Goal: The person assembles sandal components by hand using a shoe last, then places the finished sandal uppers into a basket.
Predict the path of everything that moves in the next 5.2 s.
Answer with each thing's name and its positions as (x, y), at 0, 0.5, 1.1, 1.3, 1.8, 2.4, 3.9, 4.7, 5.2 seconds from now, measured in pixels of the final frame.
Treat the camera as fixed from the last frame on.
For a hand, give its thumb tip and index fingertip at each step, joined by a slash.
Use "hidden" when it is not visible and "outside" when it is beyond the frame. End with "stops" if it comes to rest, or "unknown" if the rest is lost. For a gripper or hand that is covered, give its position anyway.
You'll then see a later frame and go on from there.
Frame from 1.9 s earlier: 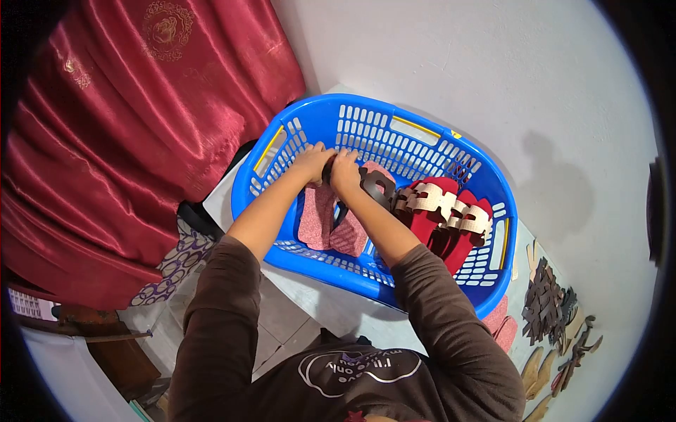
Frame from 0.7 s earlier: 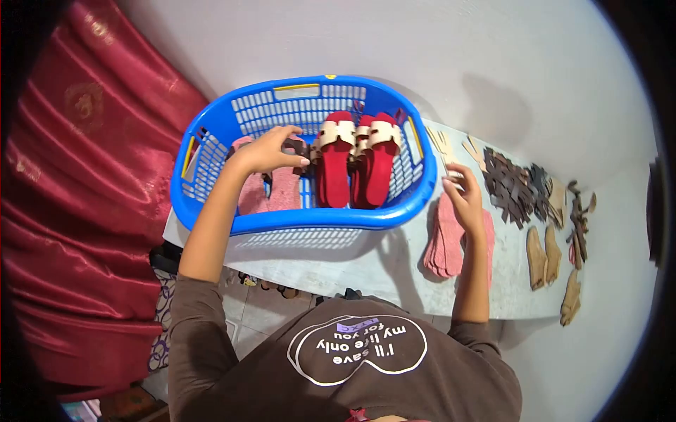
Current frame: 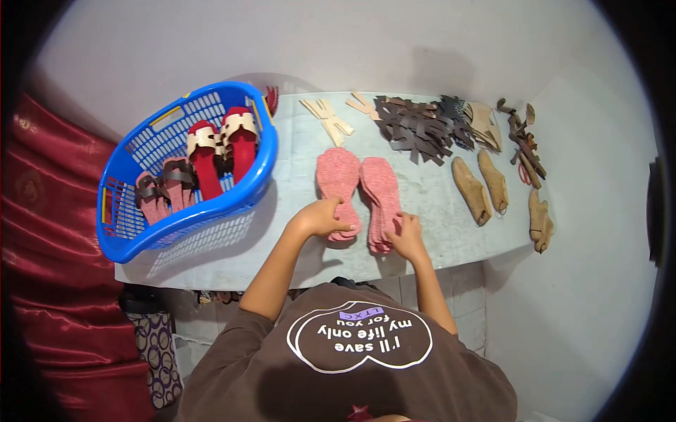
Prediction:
single pink insole: hidden hidden (409, 187) (422, 182) (451, 196) (445, 200) (429, 187) (428, 187) hidden
wooden shoe last: (493, 181) (493, 181) (493, 181) (493, 181) (493, 181) (494, 179) (442, 203) stops
left hand: (352, 231)/(343, 204) (371, 235)/(355, 215) (386, 227)/(372, 205) (423, 218)/(413, 208) (456, 213)/(448, 198) (446, 213)/(435, 198) (435, 231)/(429, 218) (446, 220)/(433, 221) (456, 213)/(448, 223)
right hand: (387, 232)/(399, 214) (387, 241)/(402, 221) (417, 226)/(413, 214) (432, 227)/(432, 211) (479, 215)/(491, 203) (493, 194)/(501, 191) (443, 223)/(455, 211) (441, 235)/(454, 227) (448, 230)/(448, 231)

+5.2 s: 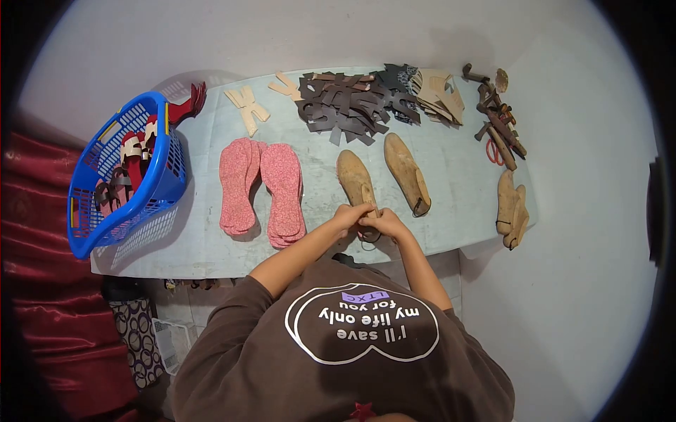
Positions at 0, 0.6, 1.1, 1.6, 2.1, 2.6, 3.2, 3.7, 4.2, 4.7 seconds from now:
wooden shoe last: (357, 188) (362, 189) (363, 189) (361, 190) (358, 196) (358, 200) (357, 199) (356, 196) (357, 200) (358, 204)
dark brown H-shaped strap: hidden hidden hidden hidden hidden hidden hidden hidden (350, 108) (348, 141)
left hand: (372, 203)/(367, 213) (371, 191)/(370, 200) (367, 190)/(369, 198) (358, 191)/(364, 199) (360, 204)/(364, 211) (366, 221)/(360, 221) (372, 201)/(358, 170) (370, 205)/(358, 173) unknown
right hand: (362, 224)/(370, 222) (375, 232)/(377, 237) (372, 229)/(369, 238) (375, 221)/(373, 221) (375, 214)/(374, 214) (357, 196)/(369, 186) (370, 168)/(376, 169) (341, 109)/(350, 100) (345, 105)/(352, 102) (357, 152)/(362, 132)

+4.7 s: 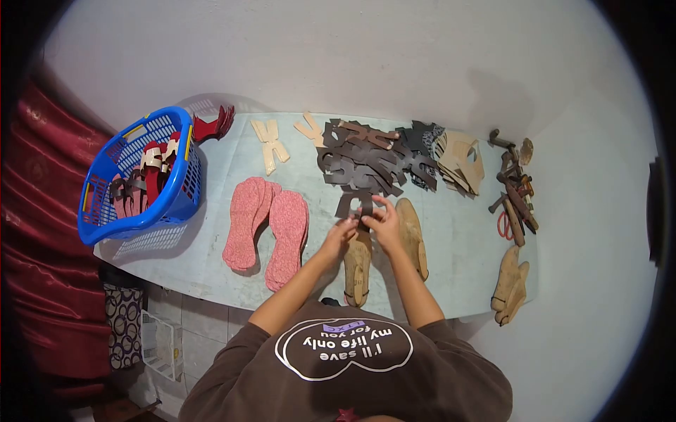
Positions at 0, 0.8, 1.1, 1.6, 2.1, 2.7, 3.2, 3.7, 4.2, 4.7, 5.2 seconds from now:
wooden shoe last: (357, 266) (357, 266) (357, 266) (356, 262) (356, 261) (357, 261) (363, 268) (364, 275) stops
dark brown H-shaped strap: (357, 206) (358, 255) (353, 251) (350, 238) (354, 234) (355, 238) (362, 248) (364, 257) stops
left hand: (350, 220)/(360, 217) (355, 248)/(355, 248) (343, 240)/(347, 241) (339, 227)/(327, 216) (358, 235)/(342, 223) (355, 239)/(346, 225) (370, 254)/(360, 228) (371, 264)/(362, 234) (368, 264)/(360, 232) (347, 239)/(348, 232) (356, 240)/(359, 235)
right hand: (364, 219)/(373, 198) (380, 255)/(395, 241) (366, 241)/(372, 233) (360, 228)/(366, 225) (358, 230)/(368, 220) (355, 230)/(369, 226) (370, 244)/(374, 230) (373, 255)/(377, 236) stops

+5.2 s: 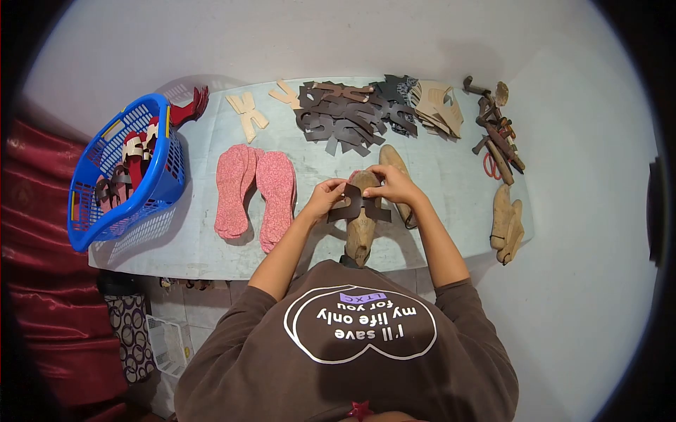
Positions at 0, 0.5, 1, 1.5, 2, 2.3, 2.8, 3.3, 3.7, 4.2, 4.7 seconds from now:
left hand: (345, 185)/(348, 181) (361, 201)/(358, 188) (356, 200)/(352, 187) (357, 203)/(354, 188) (358, 199)/(354, 178) (361, 195)/(358, 176) (356, 195)/(355, 179) (356, 194)/(356, 179) (357, 196)/(356, 178) (361, 202)/(355, 173) (360, 204)/(341, 164)
right hand: (365, 197)/(366, 180) (367, 191)/(368, 174) (385, 180)/(382, 182) (380, 180)/(380, 185) (372, 179)/(367, 186) (373, 179)/(367, 187) (385, 191)/(377, 195) (372, 198)/(362, 198) (373, 200)/(368, 199) (370, 196)/(368, 182) (370, 194)/(363, 184)

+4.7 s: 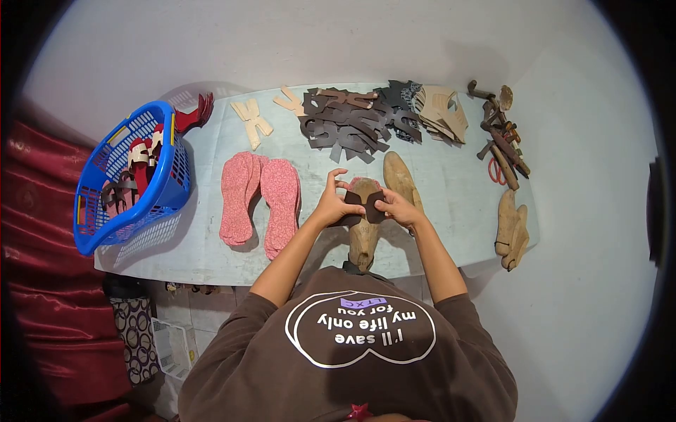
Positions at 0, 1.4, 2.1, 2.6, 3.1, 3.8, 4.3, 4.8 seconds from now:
left hand: (363, 212)/(345, 172) (356, 212)/(357, 203) (357, 205)/(366, 206) (369, 223)/(364, 213) (371, 222)/(369, 204) (371, 224)/(372, 205) (369, 222)/(370, 202) (364, 214)/(366, 202)
right hand: (373, 202)/(366, 192) (385, 203)/(378, 193) (382, 203)/(376, 195) (379, 202)/(373, 193) (377, 203)/(370, 188) (402, 179)/(373, 178) (409, 176)/(368, 178) (390, 202)/(378, 203)

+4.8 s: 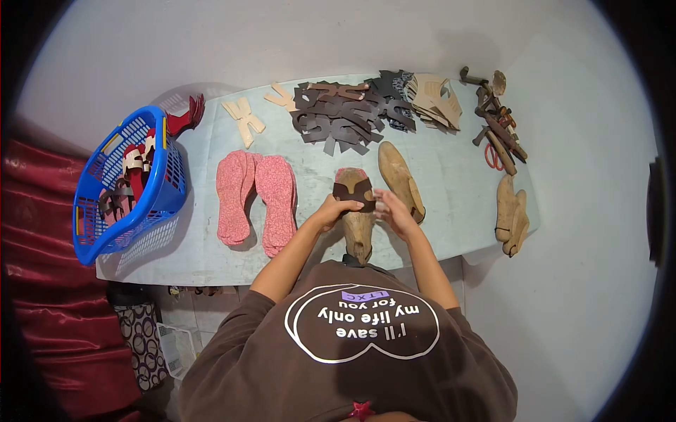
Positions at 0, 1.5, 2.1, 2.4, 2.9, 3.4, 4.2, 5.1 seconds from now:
single pink insole: (352, 173) (317, 156) (346, 167) (342, 167) (301, 165) (300, 165) (335, 190) (381, 197)
wooden shoe last: (356, 216) (345, 201) (358, 214) (356, 214) (338, 195) (336, 193) (426, 165) (433, 169)
dark brown H-shaped strap: (354, 195) (336, 169) (356, 187) (351, 186) (324, 172) (322, 169) (317, 162) (368, 171)
left hand: (360, 206)/(361, 194) (339, 176)/(345, 172) (364, 202)/(363, 188) (361, 201)/(361, 186) (328, 176)/(332, 172) (325, 173)/(331, 170) (319, 168)/(323, 162) (373, 180)/(372, 173)
right hand: (386, 193)/(375, 194) (376, 202)/(380, 196) (361, 185)/(366, 172) (360, 185)/(370, 166) (354, 239)/(367, 205) (353, 234)/(369, 205) (426, 197)/(442, 190) (410, 184)/(414, 167)

